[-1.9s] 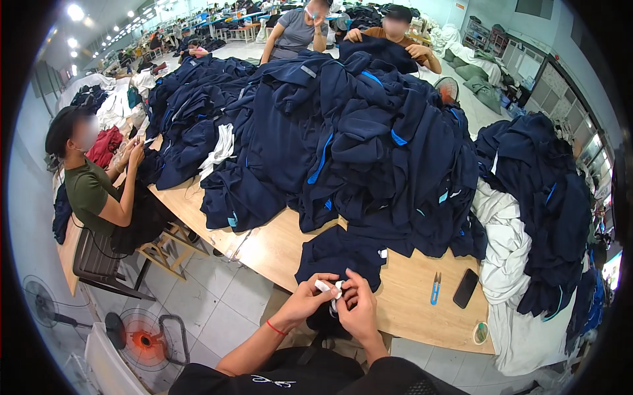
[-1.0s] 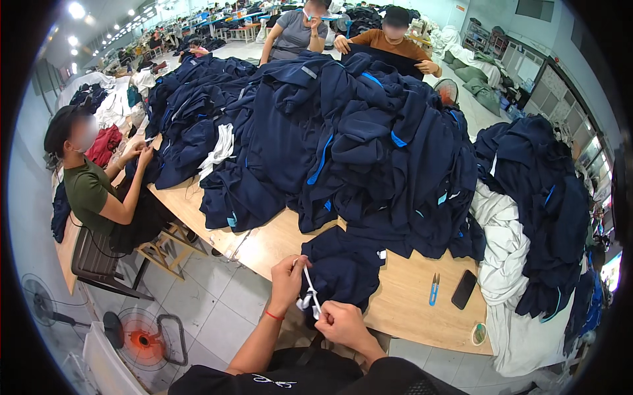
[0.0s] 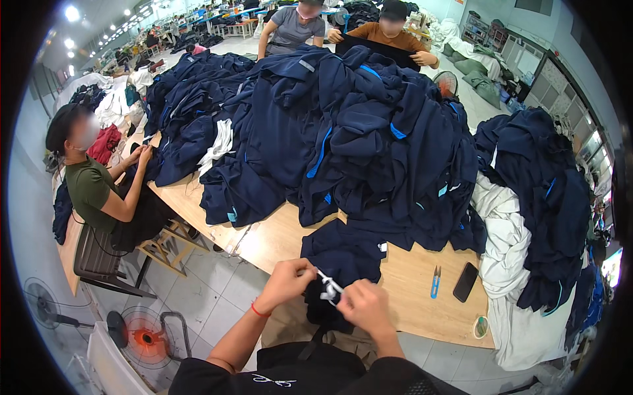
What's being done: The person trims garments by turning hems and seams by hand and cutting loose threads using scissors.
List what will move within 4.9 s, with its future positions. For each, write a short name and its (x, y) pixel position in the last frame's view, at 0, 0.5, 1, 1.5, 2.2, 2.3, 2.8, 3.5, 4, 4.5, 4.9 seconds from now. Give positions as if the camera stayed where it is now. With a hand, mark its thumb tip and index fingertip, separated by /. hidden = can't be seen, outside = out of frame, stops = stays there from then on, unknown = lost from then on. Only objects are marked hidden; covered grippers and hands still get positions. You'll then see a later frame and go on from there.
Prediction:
navy shorts with white drawstring: (341, 261) (339, 259) (340, 261) (340, 259) (338, 259) (338, 258) (339, 259) (334, 275) hidden hidden (25, 211)
left hand: (317, 270)/(314, 274) (327, 299)/(327, 301) (320, 298)/(321, 293) (330, 287)/(331, 282) (328, 284)/(327, 284) (330, 283)/(330, 282) (329, 293)/(324, 289) (306, 311)/(314, 285) unknown
right hand: (345, 296)/(351, 297) (329, 294)/(334, 293) (330, 295)/(331, 292) (337, 280)/(335, 279) (340, 288)/(342, 278) (336, 289)/(338, 281) (341, 290)/(341, 288) (305, 311)/(303, 298) (313, 262)/(309, 252) (311, 268)/(307, 260) (316, 283)/(312, 277)

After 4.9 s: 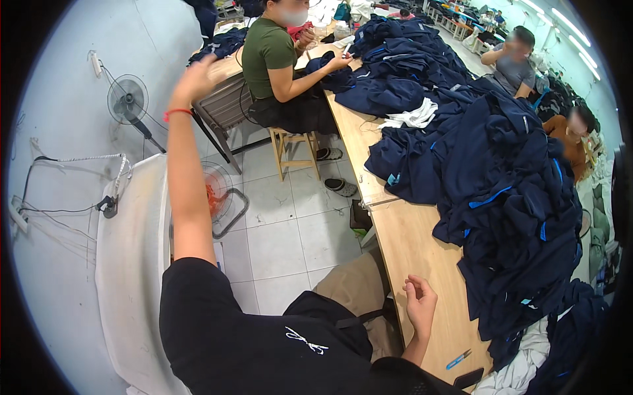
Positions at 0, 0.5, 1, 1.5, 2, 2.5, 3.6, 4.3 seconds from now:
navy shorts with blue trim: hidden (496, 279) (497, 272) (466, 267) (441, 318) (416, 312) (445, 296) (441, 297)
blue-handled thread snips: (458, 359) (458, 359) (458, 359) (452, 366) (449, 381) (438, 372) (411, 347) (415, 359)
left hand: (228, 78)/(221, 56) (419, 281)/(423, 277) (497, 286)/(497, 276) (388, 254)/(392, 251) (443, 306)/(448, 306) (409, 296)/(418, 289) (384, 280)/(398, 273) (375, 288)/(382, 276)
right hand: (411, 285)/(411, 278) (419, 304)/(421, 300) (444, 355)/(456, 361) (441, 369)/(447, 371) (446, 383)/(450, 380) (419, 329)/(427, 329) (407, 340)/(418, 338) (416, 350)/(423, 349)

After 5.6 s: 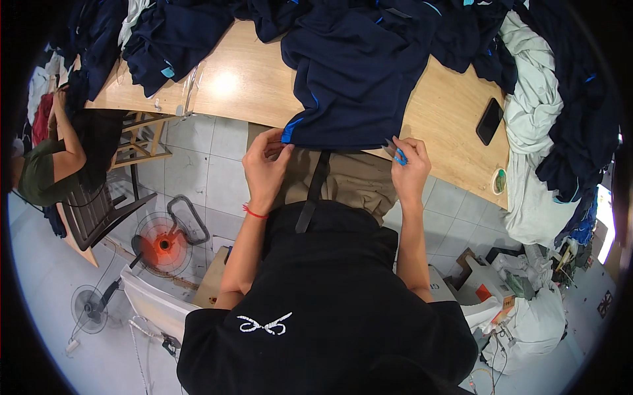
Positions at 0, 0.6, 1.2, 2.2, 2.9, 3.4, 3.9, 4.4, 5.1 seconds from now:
navy shorts with blue trim: (354, 77) (349, 83) (344, 90) (357, 70) (349, 79) (352, 83) (359, 66) (360, 62) (360, 60)
blue-handled thread snips: (398, 153) (432, 144) (432, 150) (418, 150) (412, 152) (437, 135) (399, 149) (383, 159) (375, 145)
left hand: (290, 146)/(283, 132) (244, 119)/(252, 120) (222, 118)/(239, 115) (216, 112)/(292, 77) (207, 118)/(244, 99) (291, 153)/(299, 152) (340, 123)/(347, 104) (350, 138)/(351, 115) (349, 140)/(350, 118)
right hand: (394, 147)/(397, 139) (427, 133)/(423, 132) (419, 143)/(415, 147) (413, 139)/(411, 143) (401, 142)/(394, 142) (421, 123)/(414, 121) (399, 151)/(398, 142) (364, 155)/(376, 150) (369, 148)/(376, 151)

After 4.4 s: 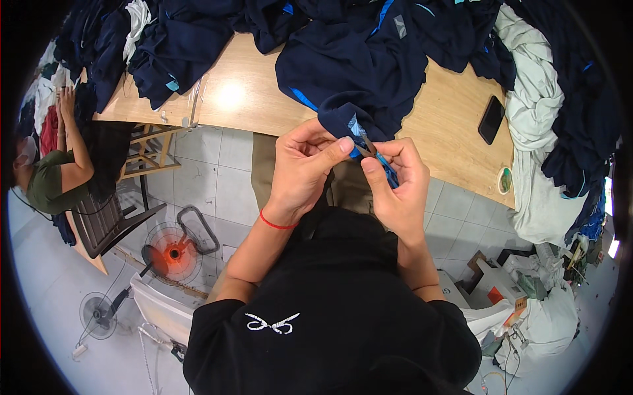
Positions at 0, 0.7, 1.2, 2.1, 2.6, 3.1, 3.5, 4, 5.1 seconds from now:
navy shorts with blue trim: (354, 67) (353, 66) (341, 79) (306, 44) (304, 43) (320, 92) (311, 102) (317, 94) (311, 91)
blue-handled thread snips: (381, 161) (373, 148) (452, 132) (437, 142) (400, 39) (448, 132) (441, 144) (414, 146) (427, 139)
left hand: (346, 143)/(347, 120) (346, 144)/(347, 123) (225, 106)/(206, 98) (262, 99)/(248, 71) (281, 43)/(267, 34) (243, 117)/(247, 99) (231, 132)/(235, 112) (296, 139)/(295, 112) (309, 145)/(273, 84)
right hand: (362, 158)/(374, 153) (367, 152)/(374, 154) (444, 135)/(443, 134) (426, 127)/(419, 123) (395, 42)/(396, 39) (446, 131)/(438, 126) (428, 141)/(423, 143) (386, 137)/(376, 135) (411, 124)/(405, 127)

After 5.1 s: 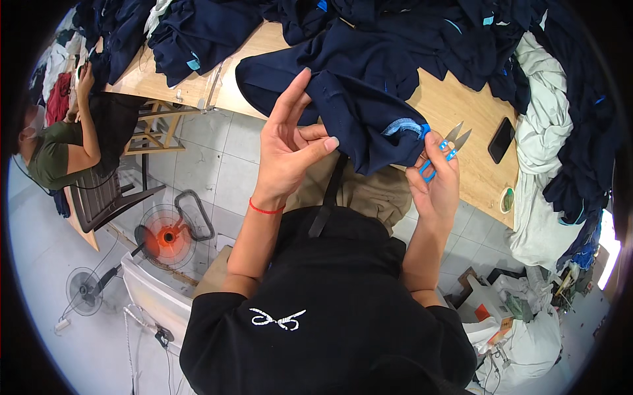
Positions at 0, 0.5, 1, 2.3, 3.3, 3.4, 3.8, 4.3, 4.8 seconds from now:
navy shorts with blue trim: (341, 89) (339, 80) (342, 79) (332, 74) stops
blue-handled thread snips: (445, 151) (430, 152) (432, 153) (410, 146) (402, 149) (393, 156) (388, 157) (385, 156) (383, 154)
left hand: (334, 142)/(306, 76) (248, 110)/(280, 69) (228, 98)/(272, 74) (298, 110)/(299, 96) (334, 126)/(328, 115) (337, 129)/(331, 117) (348, 141)/(334, 129) stops
right hand: (432, 135)/(425, 137) (429, 134)/(427, 133) (431, 133)/(429, 132) (373, 136)/(375, 129) (392, 153)/(395, 142) (376, 154)/(390, 145) (360, 160)/(384, 152) (369, 153)/(382, 154) (365, 151)/(379, 153)

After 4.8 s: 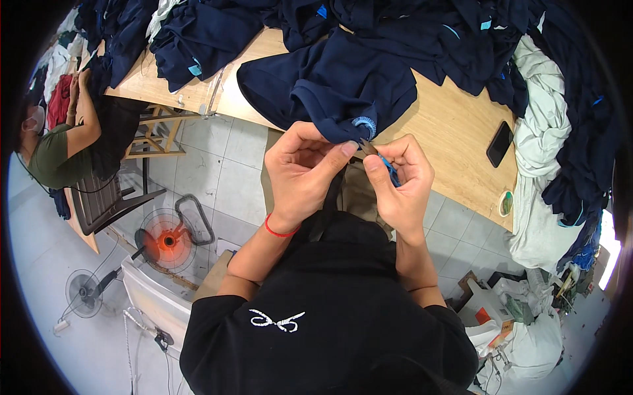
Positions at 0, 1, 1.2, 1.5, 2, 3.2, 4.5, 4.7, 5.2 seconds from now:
navy shorts with blue trim: (334, 81) (334, 82) (333, 83) (332, 82) (333, 83) (332, 83) (328, 81) (373, 84) (340, 94)
blue-handled thread snips: (382, 160) (404, 160) (396, 168) (425, 160) (423, 166) (377, 165) (417, 108) (503, 141) (451, 154)
left hand: (349, 147)/(338, 134) (347, 145)/(337, 135) (349, 148)/(340, 139) (340, 138)/(335, 129) (342, 141)/(333, 134) (342, 147)/(331, 137) (306, 108)/(302, 93) (303, 107)/(294, 98) (303, 119)/(297, 103)
right hand: (364, 157)/(377, 159) (378, 156)/(392, 136) (379, 145)/(385, 139) (401, 140)/(406, 138) (404, 143)/(408, 141) (361, 161)/(374, 163) (409, 101)/(411, 100) (480, 115)/(481, 110) (443, 153)/(447, 150)

